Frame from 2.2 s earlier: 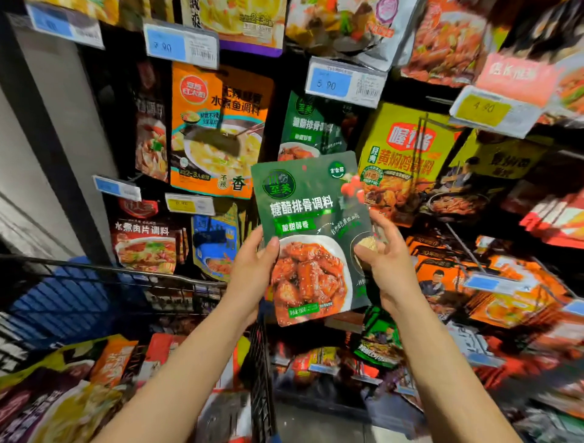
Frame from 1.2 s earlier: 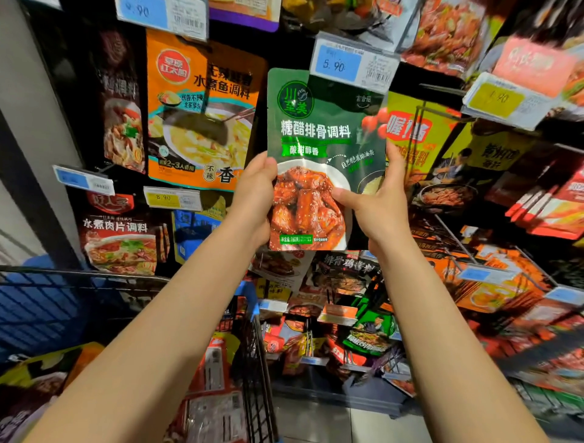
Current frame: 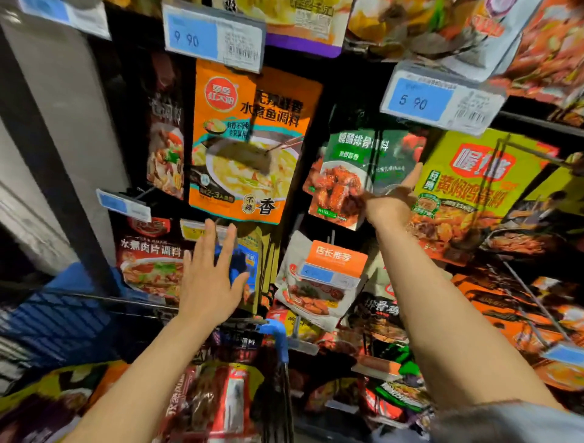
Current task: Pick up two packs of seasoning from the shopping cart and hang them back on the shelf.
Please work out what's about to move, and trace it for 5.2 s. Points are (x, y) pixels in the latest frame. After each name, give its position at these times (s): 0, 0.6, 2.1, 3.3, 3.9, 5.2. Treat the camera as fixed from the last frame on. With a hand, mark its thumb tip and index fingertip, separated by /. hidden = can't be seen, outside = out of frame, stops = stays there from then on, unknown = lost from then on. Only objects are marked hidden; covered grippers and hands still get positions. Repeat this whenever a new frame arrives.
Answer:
left hand: (246, 270)/(222, 224) (231, 370)/(226, 337) outside outside outside outside
right hand: (366, 189)/(413, 175) (266, 344)/(263, 335) outside/(99, 435) outside outside/(158, 431) outside

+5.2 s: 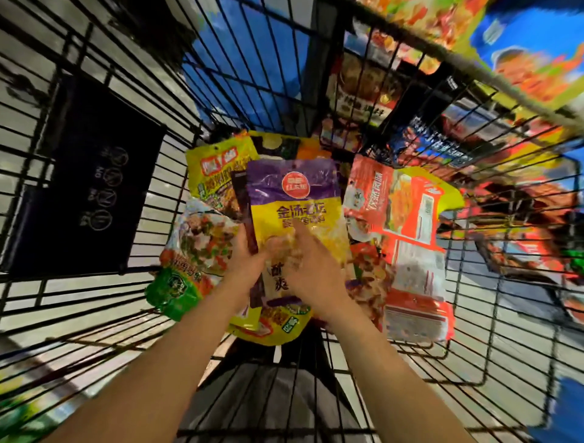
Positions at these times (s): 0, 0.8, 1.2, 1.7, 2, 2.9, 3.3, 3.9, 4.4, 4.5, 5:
maroon pickled fish seasoning pack: (245, 228) (246, 241) (246, 241) (246, 241) (246, 238) (248, 226) (256, 218) (270, 211) (337, 315) (445, 407) hidden
purple and yellow pickled fish seasoning pack: (297, 228) (296, 228) (297, 227) (297, 229) (306, 221) (278, 231) (289, 220) (293, 219) (364, 311) (467, 379) hidden
green and orange pickled fish seasoning pack: (193, 256) (192, 249) (193, 246) (231, 196) (297, 220) (317, 207) (326, 207) (335, 224) (538, 390) outside hidden
left hand: (281, 239)/(267, 222) (246, 258)/(208, 221) (214, 256)/(205, 226) (229, 221)/(236, 187) (285, 269)/(301, 259) (279, 242)/(254, 219) (292, 233)/(264, 198) (293, 231)/(278, 202) (383, 311)/(349, 235) (482, 375)/(491, 331) unknown
right hand: (284, 259)/(292, 217) (285, 255)/(295, 213) (289, 256)/(296, 216) (328, 219)/(333, 198) (341, 240)/(352, 225) (302, 259)/(343, 220) (330, 209)/(344, 219) (317, 235)/(348, 228) (427, 345)/(467, 244) (523, 370)/outside unknown

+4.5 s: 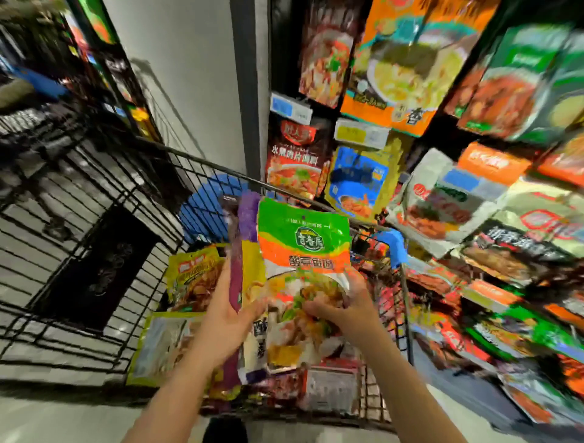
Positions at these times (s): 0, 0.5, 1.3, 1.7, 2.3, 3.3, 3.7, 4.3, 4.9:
maroon pickled fish seasoning pack: (235, 279) (379, 245) outside outside outside outside outside outside outside
purple and yellow pickled fish seasoning pack: (255, 285) (388, 246) outside outside outside outside outside outside outside
green and orange pickled fish seasoning pack: (304, 285) (437, 235) outside outside outside outside outside stops
left hand: (270, 292)/(242, 248) (433, 259)/(394, 167) outside outside outside outside outside outside outside
right hand: (305, 307)/(329, 275) (508, 293)/(547, 200) outside unknown

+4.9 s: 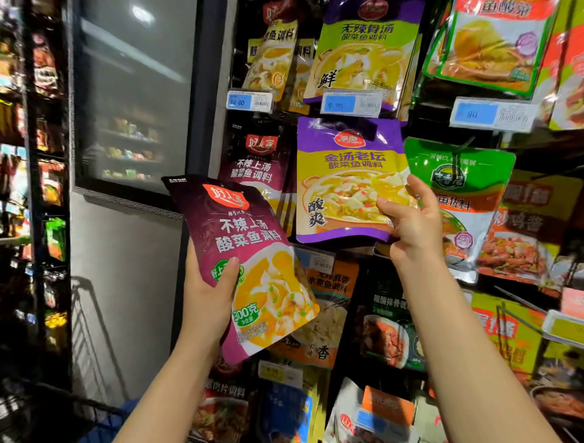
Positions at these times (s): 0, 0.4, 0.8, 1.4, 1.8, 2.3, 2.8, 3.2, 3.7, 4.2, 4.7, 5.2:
maroon pickled fish seasoning pack: (248, 265) (253, 269) (223, 287) (245, 247) (255, 192) (246, 177) (251, 179) (250, 178) (248, 178) (250, 178) (250, 178) hidden
purple and yellow pickled fish seasoning pack: (352, 180) (349, 186) (343, 192) (345, 195) (345, 195) (345, 195) (345, 195) (345, 195) (345, 195) (345, 195) (345, 195) hidden
left hand: (237, 255)/(209, 223) (246, 262)/(216, 230) (213, 280)/(187, 248) (223, 248)/(210, 221) (222, 232)/(207, 201) (219, 219)/(214, 203) (207, 213)/(194, 198) (219, 220)/(190, 199) (231, 238)/(191, 202) (231, 241)/(190, 201) (222, 294)/(206, 254) outside
right hand: (372, 203)/(403, 177) (363, 199)/(393, 174) (348, 219)/(376, 197) (277, 268)/(300, 205) (268, 211)/(304, 165) (254, 185)/(289, 140) (253, 191)/(293, 155) (250, 190)/(293, 168) (232, 216)/(228, 193) (256, 219)/(240, 193) (236, 296)/(229, 272) outside

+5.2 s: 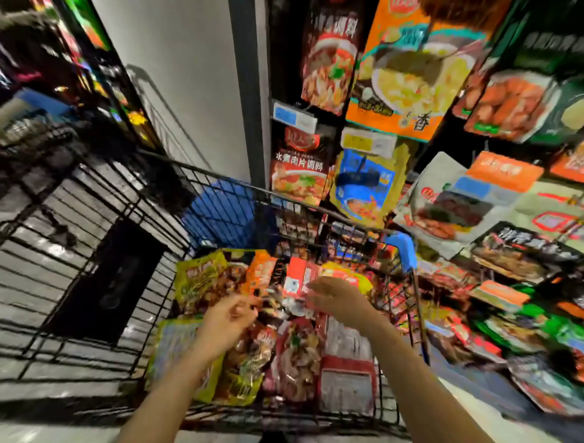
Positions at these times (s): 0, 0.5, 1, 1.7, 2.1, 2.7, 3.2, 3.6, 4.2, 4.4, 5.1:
yellow and orange stir-fry chicken sauce pack: (182, 358) (182, 358) (188, 359) (231, 274) (261, 313) (286, 316) (296, 313) (319, 301) (303, 297) (308, 301) (315, 312)
yellow braised chicken sauce pack: (245, 365) (245, 365) (245, 365) (245, 365) (245, 365) (231, 358) (225, 362) (243, 334) (247, 313) (226, 315) (264, 303)
left hand: (259, 319)/(258, 311) (217, 336)/(214, 329) (204, 337)/(216, 319) (229, 260)/(224, 264) (252, 303)/(250, 291) (223, 334)/(218, 322) (220, 343)/(221, 344) (224, 307)/(223, 308) (230, 300)/(238, 294) (219, 302)/(229, 295) (233, 317)/(226, 308)
right hand: (305, 304)/(311, 301) (280, 354)/(284, 347) (258, 340)/(268, 326) (273, 301)/(284, 289) (288, 311)/(300, 300) (317, 313)/(326, 298) (255, 311)/(284, 291) (297, 309)/(308, 296) (293, 317)/(296, 293) (273, 314)/(288, 289) (297, 328)/(303, 319)

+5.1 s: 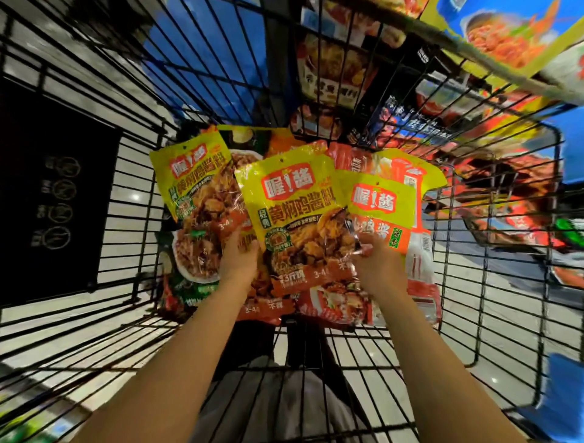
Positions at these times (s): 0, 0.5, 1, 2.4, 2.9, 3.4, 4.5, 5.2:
yellow and orange stir-fry chicken sauce pack: (376, 228) (370, 228) (365, 234) (152, 258) (180, 234) (261, 217) (227, 213) (263, 194)
yellow braised chicken sauce pack: (301, 219) (280, 221) (247, 220) hidden hidden (256, 222) (176, 195) hidden
yellow braised chicken sauce pack: (201, 185) (201, 185) (201, 185) (185, 183) (293, 199) (350, 219) (272, 215) (338, 258)
left hand: (256, 236)/(241, 221) (246, 230)/(243, 219) (224, 227)/(216, 207) (126, 264)/(123, 251) (157, 236)/(151, 208) (229, 229)/(228, 210) (247, 219)/(230, 205) (278, 229)/(267, 184)
right hand: (350, 251)/(356, 236) (332, 242)/(341, 220) (341, 217)/(358, 203) (249, 190)/(249, 166) (353, 228)/(351, 205) (382, 234)/(390, 232) (294, 240)/(323, 220) (337, 262)/(391, 204)

